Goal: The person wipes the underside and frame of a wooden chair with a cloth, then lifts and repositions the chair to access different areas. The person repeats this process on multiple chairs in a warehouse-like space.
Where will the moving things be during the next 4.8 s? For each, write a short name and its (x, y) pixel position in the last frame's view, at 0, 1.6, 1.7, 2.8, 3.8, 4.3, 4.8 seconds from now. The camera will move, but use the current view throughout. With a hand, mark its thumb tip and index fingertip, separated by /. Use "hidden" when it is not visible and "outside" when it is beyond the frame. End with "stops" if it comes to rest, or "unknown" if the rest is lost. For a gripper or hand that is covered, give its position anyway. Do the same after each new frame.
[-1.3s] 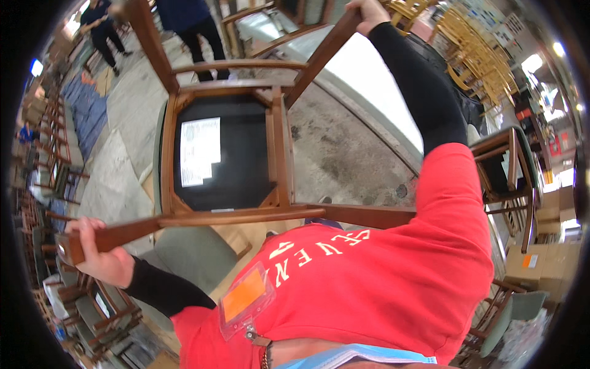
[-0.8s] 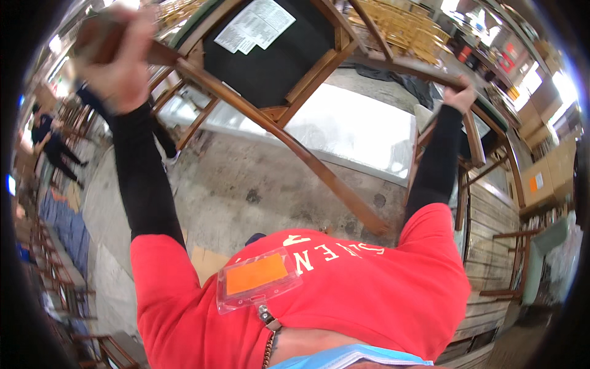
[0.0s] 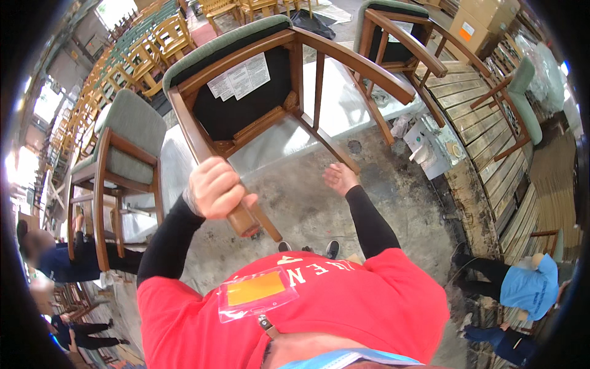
wooden chair with green upholstered seat: (244, 103) (273, 79) (277, 76) (269, 73) (281, 73) stops
gray wiping cloth: hidden (382, 84) (382, 84) (358, 101) (390, 90) (451, 28) (377, 51)
left hand: (252, 196)/(236, 193) (238, 104)/(235, 106) (238, 102)/(235, 105) (222, 118)/(219, 121) (231, 114)/(217, 104) (249, 98)/(247, 76) (272, 103)/(276, 95)
right hand: (334, 163)/(326, 166) (372, 49)/(366, 54) (372, 48)/(367, 53) (362, 98)/(360, 88) (413, 78)/(404, 78) (457, 44)/(451, 32) (381, 61)/(380, 39)

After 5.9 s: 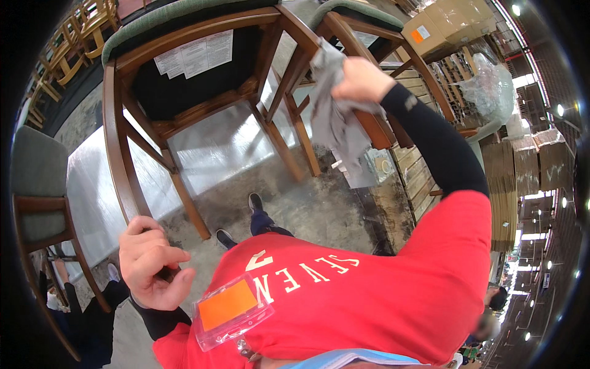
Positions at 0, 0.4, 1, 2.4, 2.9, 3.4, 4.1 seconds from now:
gray wiping cloth: (334, 101) (285, 37) (376, 213) (121, 69) (165, 133) (148, 159) (173, 164)
left hand: (190, 268)/(181, 260) (173, 257)/(170, 258) (153, 248)/(144, 231) (94, 286)/(61, 200) (135, 312)/(151, 220) (166, 290)/(173, 229) (193, 253)/(176, 229)
right hand: (334, 89)/(347, 82) (284, 38)/(292, 31) (382, 200)/(385, 167) (110, 107)/(117, 83) (183, 123)/(164, 108) (138, 170)/(140, 150) (155, 174)/(155, 163)

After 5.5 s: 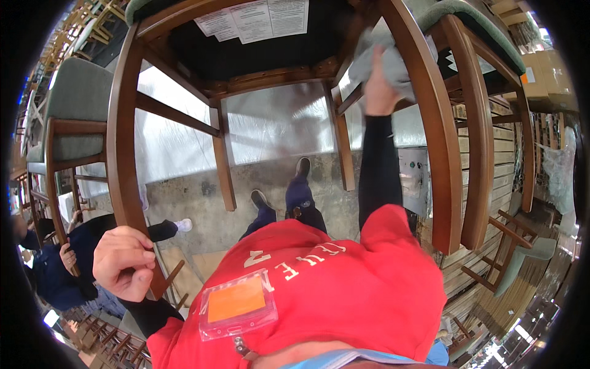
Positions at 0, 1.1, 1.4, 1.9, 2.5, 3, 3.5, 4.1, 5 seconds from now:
gray wiping cloth: (380, 63) (326, 3) (188, 23) (187, 21) outside outside (348, 56) (361, 57) (342, 76)
left hand: (150, 277)/(145, 262) (150, 224)/(136, 192) (148, 228)/(129, 177) (170, 208)/(150, 158) (185, 202)/(162, 155) (175, 224)/(156, 172) (179, 230)/(154, 174) (181, 232)/(153, 174) (179, 240)/(152, 176)
right hand: (370, 66)/(377, 47) (266, 6)/outside (211, 9)/outside (189, 29)/(196, 3) (230, 7)/outside outside (338, 54)/(356, 53) (351, 41)/(383, 49) (350, 65)/(364, 72)

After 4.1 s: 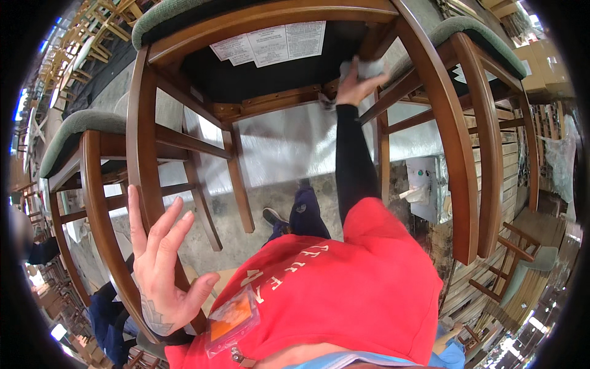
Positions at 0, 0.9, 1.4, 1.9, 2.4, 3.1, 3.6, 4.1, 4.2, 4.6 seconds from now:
gray wiping cloth: (360, 74) (342, 92) (263, 117) (230, 116) (196, 89) (237, 46) (215, 79) (218, 87) (220, 83) (212, 77)
left hand: (223, 270)/(184, 216) (224, 278)/(184, 219) (219, 271)/(181, 216) (226, 269)/(185, 214) (223, 265)/(185, 215) (215, 256)/(185, 208) (215, 260)/(187, 211) (225, 266)/(189, 213) stops
right hand: (349, 59)/(380, 63) (349, 81)/(362, 86) (304, 91)/(280, 90) (244, 97)/(229, 98) (207, 74)/(191, 69) (253, 18)/(222, 30) (186, 76)/(187, 84) (193, 101)/(184, 78) (195, 98)/(186, 81) (181, 103)/(178, 78)

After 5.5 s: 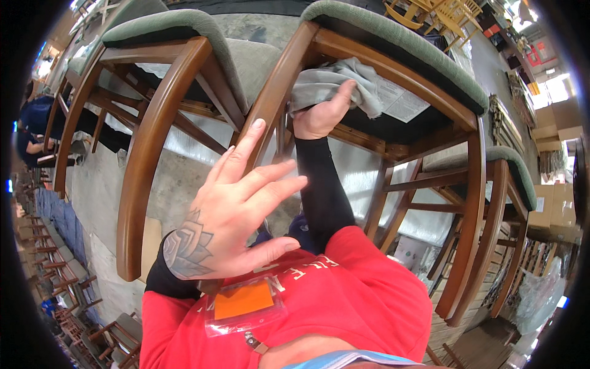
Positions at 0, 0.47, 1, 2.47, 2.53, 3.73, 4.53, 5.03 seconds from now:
gray wiping cloth: (334, 87) (323, 78) (316, 97) (320, 130) (320, 128) (363, 144) (338, 142) (400, 144)
left hand: (289, 240)/(296, 181) (295, 239)/(298, 182) (293, 241)/(302, 183) (302, 255)/(286, 187) (300, 256)/(285, 188) (290, 261)/(284, 186) (299, 258)/(293, 184) (289, 252)/(285, 178)
right hand: (348, 80)/(334, 66) (342, 58)/(322, 65) (296, 105)/(289, 96) (310, 132)/(309, 121) (310, 129)/(309, 119) (359, 149)/(366, 142) (317, 139)/(322, 134) (393, 150)/(399, 144)

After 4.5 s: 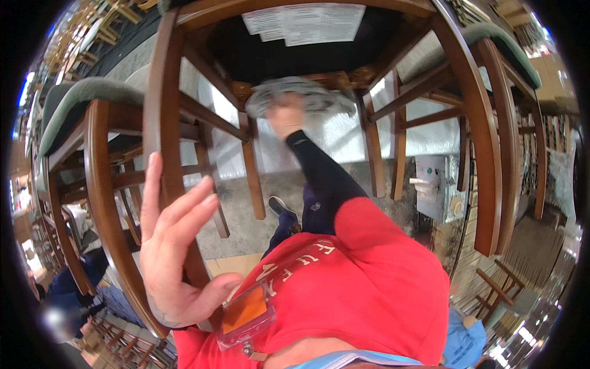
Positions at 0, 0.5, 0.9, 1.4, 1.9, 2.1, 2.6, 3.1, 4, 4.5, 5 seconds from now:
gray wiping cloth: (295, 96) (360, 66) (360, 77) (346, 84) (348, 89) (347, 90) (353, 86) (337, 87) (358, 25) (349, 24) (369, 34)
left hand: (257, 278)/(211, 201) (244, 275)/(202, 197) (235, 267)/(201, 194) (238, 271)/(197, 193) (240, 272)/(197, 195) (240, 267)/(204, 197) (239, 270)/(196, 192) (241, 269)/(199, 191) (216, 245)/(198, 190) (210, 246)/(191, 191) (218, 243)/(204, 196)
right hand: (272, 105)/(275, 98) (356, 75)/(359, 66) (345, 77)/(358, 66) (339, 77)/(349, 78) (343, 79)/(349, 84) (340, 83)/(350, 88) (344, 80)/(351, 85) (336, 87)/(342, 80) (401, 14)/(380, 9) (392, 19)/(375, 7) (411, 15)/(397, 14)

